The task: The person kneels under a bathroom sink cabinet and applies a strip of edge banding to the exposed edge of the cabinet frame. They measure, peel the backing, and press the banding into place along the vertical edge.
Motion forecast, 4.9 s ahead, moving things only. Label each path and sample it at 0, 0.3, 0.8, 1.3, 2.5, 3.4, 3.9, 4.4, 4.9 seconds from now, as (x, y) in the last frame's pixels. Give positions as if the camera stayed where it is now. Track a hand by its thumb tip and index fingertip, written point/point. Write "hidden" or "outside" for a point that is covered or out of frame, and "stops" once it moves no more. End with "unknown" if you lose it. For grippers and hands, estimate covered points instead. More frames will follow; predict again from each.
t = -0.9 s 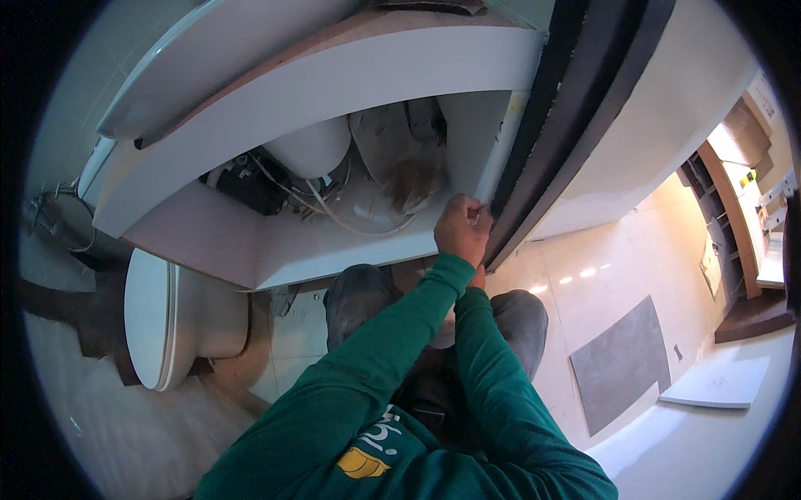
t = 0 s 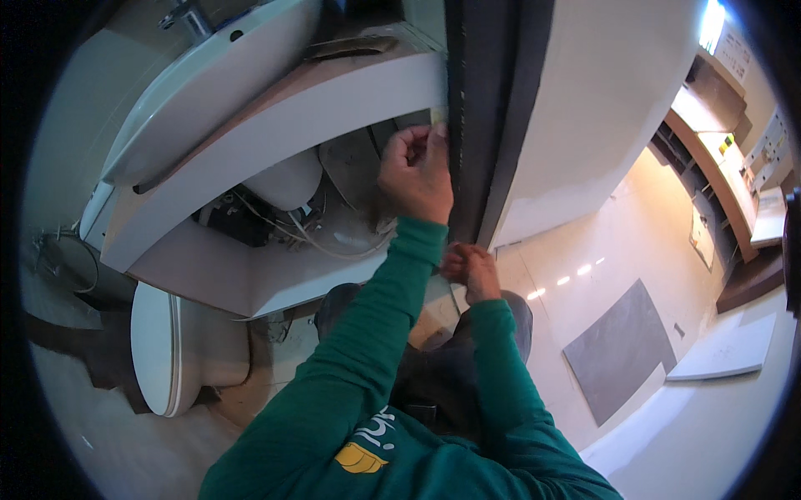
white edge banding strip: (439, 122) (440, 227) (437, 214) (447, 218) (482, 91) (448, 244) (449, 150) (445, 183) (446, 173)
left hand: (439, 129)/(428, 133) (443, 114)/(428, 115) (438, 112)/(424, 119) (446, 115)/(434, 120) (456, 99)/(446, 115) (447, 100)/(427, 109) (447, 171)/(429, 160) (442, 231)/(433, 226) (444, 247)/(439, 247)
right hand: (459, 243)/(455, 244) (442, 255)/(439, 256) (440, 255)/(437, 254) (441, 255)/(440, 259) (445, 265)/(440, 263) (434, 266)/(430, 260) (441, 257)/(433, 252) (446, 258)/(440, 252) (437, 261)/(433, 252)

